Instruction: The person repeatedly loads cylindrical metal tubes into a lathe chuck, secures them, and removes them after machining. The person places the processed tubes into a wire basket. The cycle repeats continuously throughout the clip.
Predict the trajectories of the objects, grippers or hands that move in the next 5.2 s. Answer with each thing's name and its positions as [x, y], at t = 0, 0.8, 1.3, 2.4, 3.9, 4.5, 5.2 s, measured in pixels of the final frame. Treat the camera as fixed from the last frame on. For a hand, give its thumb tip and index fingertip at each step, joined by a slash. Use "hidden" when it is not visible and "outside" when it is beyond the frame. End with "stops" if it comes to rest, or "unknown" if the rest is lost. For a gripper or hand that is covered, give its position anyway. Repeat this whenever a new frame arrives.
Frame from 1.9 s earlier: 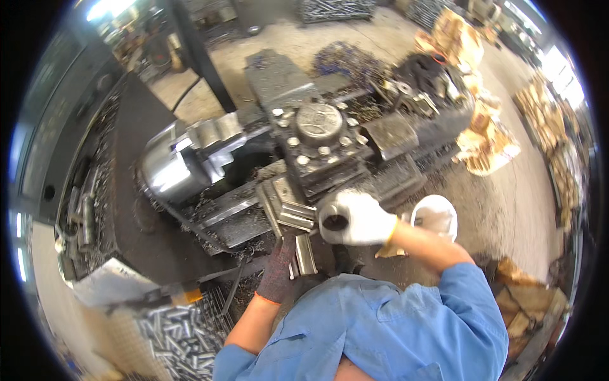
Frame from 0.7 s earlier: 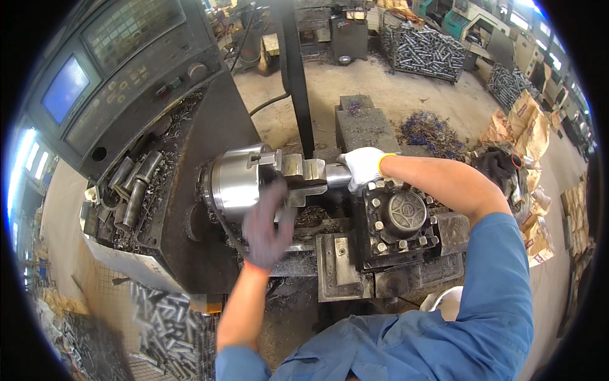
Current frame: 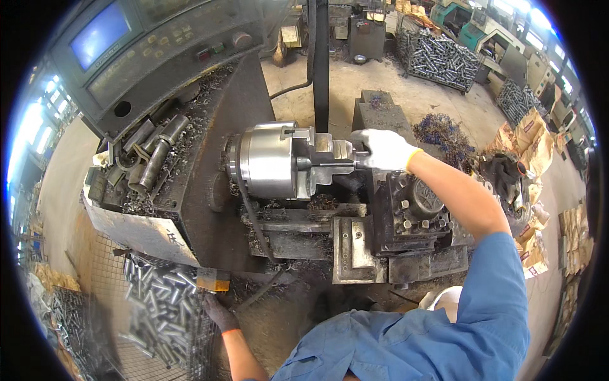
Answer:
flared steel tube: hidden hidden hidden hidden [145, 352] outside hidden
flared steel tube: hidden hidden hidden hidden [155, 352] outside hidden
left hand: [209, 292]/[211, 287] [234, 102]/[212, 76] outside outside outside outside outside
right hand: [362, 160]/[355, 133] [401, 278]/[396, 267] [301, 337]/[295, 334] [233, 374]/[232, 370] [151, 343]/[147, 340] outside unknown

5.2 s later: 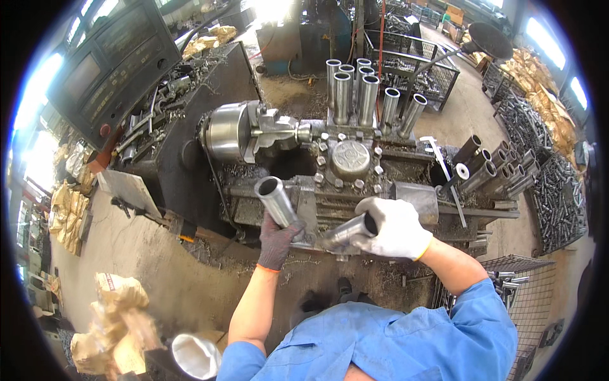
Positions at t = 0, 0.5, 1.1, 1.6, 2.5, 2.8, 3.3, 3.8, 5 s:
flared steel tube: [278, 204] [311, 202] [303, 199] [303, 199] [303, 199] [303, 199] [303, 199] [303, 193] [262, 127]
flared steel tube: [302, 131] [302, 131] [302, 131] [309, 136] [331, 116] [239, 169] [292, 244] [423, 177] [397, 169]
steel half sleeve: hidden hidden hidden hidden [341, 126] [268, 192] [271, 249] [296, 242] [280, 144]
steel half sleeve: hidden hidden hidden hidden [342, 116] [274, 175] hidden hidden [283, 128]
left hand: [302, 224]/[288, 206] [322, 222]/[314, 194] [249, 134]/[239, 110] [248, 135]/[238, 112] [249, 133]/[237, 111] [239, 181]/[238, 152] [258, 228]/[272, 228] [314, 212]/[296, 180] [301, 193]/[297, 187]
right hand: [358, 239]/[365, 211] [346, 203]/[343, 167] [304, 105]/[310, 81] [321, 148]/[320, 147] [355, 131]/[360, 114] [292, 201]/[291, 156] [297, 277]/[306, 259] [409, 187]/[422, 177] [299, 151]/[296, 118]

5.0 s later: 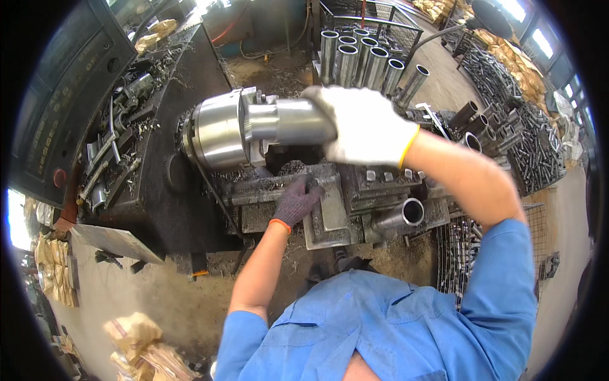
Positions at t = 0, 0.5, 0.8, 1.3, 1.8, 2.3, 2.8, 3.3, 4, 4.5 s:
flared steel tube: [281, 122] [323, 121] [334, 122] [315, 117] [315, 117] [315, 117] hidden hidden hidden hidden
flared steel tube: [464, 148] [464, 148] [464, 148] [464, 148] [464, 148] [441, 145] outside outside outside outside
steel half sleeve: [304, 119] [319, 121] [318, 122] hidden hidden hidden hidden hidden hidden hidden
left hand: [322, 187]/[311, 180] [204, 278]/[214, 273] [183, 288]/[197, 285] [176, 279]/[167, 283] [93, 134]/[69, 129] [321, 296]/[315, 293] [311, 376]/[305, 373] outside outside unknown
right hand: [332, 145]/[318, 104] [337, 139]/[327, 118] [337, 137]/[335, 123] [339, 100]/[327, 78] [472, 227]/[472, 209] [434, 151]/[441, 131] outside outside unknown

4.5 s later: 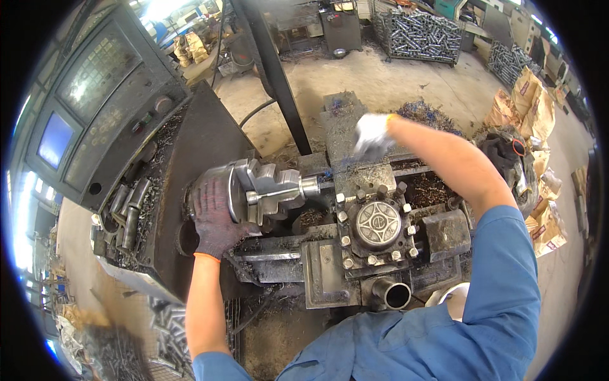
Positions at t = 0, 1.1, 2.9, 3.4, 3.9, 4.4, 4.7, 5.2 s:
flared steel tube: [390, 293] [390, 293] [390, 293] [292, 313] [270, 247] [319, 183] [319, 181] [308, 190]
steel half sleeve: hidden hidden [302, 301] [287, 312] [278, 260] [317, 189] hidden hidden
steel half sleeve: hidden hidden [330, 271] [326, 278] [292, 244] [318, 178] hidden hidden
left hand: [252, 215]/[218, 178] [244, 194]/[219, 171] [282, 281]/[308, 277] [283, 286]/[304, 289] [246, 270]/[250, 229] [230, 316]/[238, 313] [204, 319]/[215, 321] [205, 322]/[197, 318]
right hand: [358, 146]/[361, 150] [331, 192]/[332, 187] [439, 319]/[452, 305] [327, 295]/[335, 274] [288, 287]/[293, 230] [335, 201]/[329, 176] [337, 195]/[339, 179] [357, 225]/[348, 203]

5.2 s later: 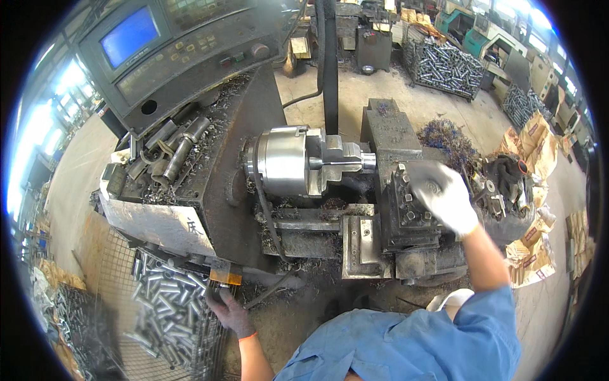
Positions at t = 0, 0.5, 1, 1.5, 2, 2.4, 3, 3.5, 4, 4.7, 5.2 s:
left hand: [221, 289]/[210, 285] [243, 83]/[220, 58] [315, 358]/[310, 358] outside outside outside outside unknown
right hand: [417, 186]/[413, 168] [411, 272]/[409, 260] [346, 312]/[337, 308] outside outside unknown

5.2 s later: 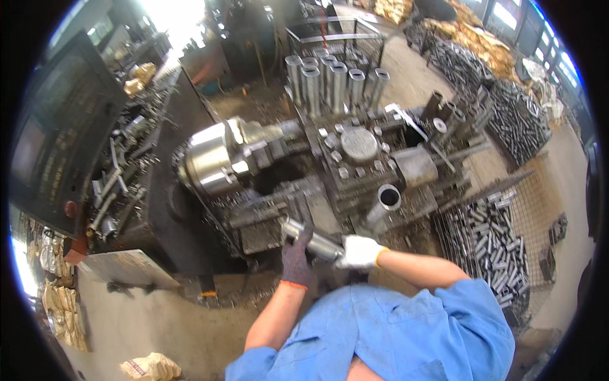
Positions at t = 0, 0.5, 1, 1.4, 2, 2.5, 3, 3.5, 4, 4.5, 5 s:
flared steel tube: [312, 240] [387, 243] [379, 212] stops
flared steel tube: [383, 206] [383, 206] [333, 236] [282, 255] [269, 178] [298, 140] [296, 142] [290, 145] [292, 137] stops
steel half sleeve: [319, 251] [310, 265] [320, 251] [276, 265] [288, 195] hidden hidden hidden hidden hidden hidden
steel half sleeve: [324, 242] [322, 232] [318, 230] [315, 228] [290, 175] [294, 140] [292, 142] hidden hidden hidden hidden
left hand: [305, 230]/[303, 228] [306, 241]/[303, 234] [329, 241]/[308, 220] [241, 244]/[275, 235] [234, 224]/[242, 180] [254, 283]/[249, 281] [200, 312]/[208, 308] [196, 315]/[210, 311] [195, 308]/[196, 308] [96, 175]/[76, 169] [318, 302]/[311, 300]
right hand: [334, 269]/[341, 248] [384, 263]/[372, 237] [377, 233]/[375, 212] [325, 245]/[326, 234] [307, 207]/[288, 158] [316, 150]/[305, 135] [311, 153]/[310, 142] [298, 154]/[296, 146] [356, 128]/[344, 106] [416, 186]/[413, 173] [397, 221]/[391, 191]

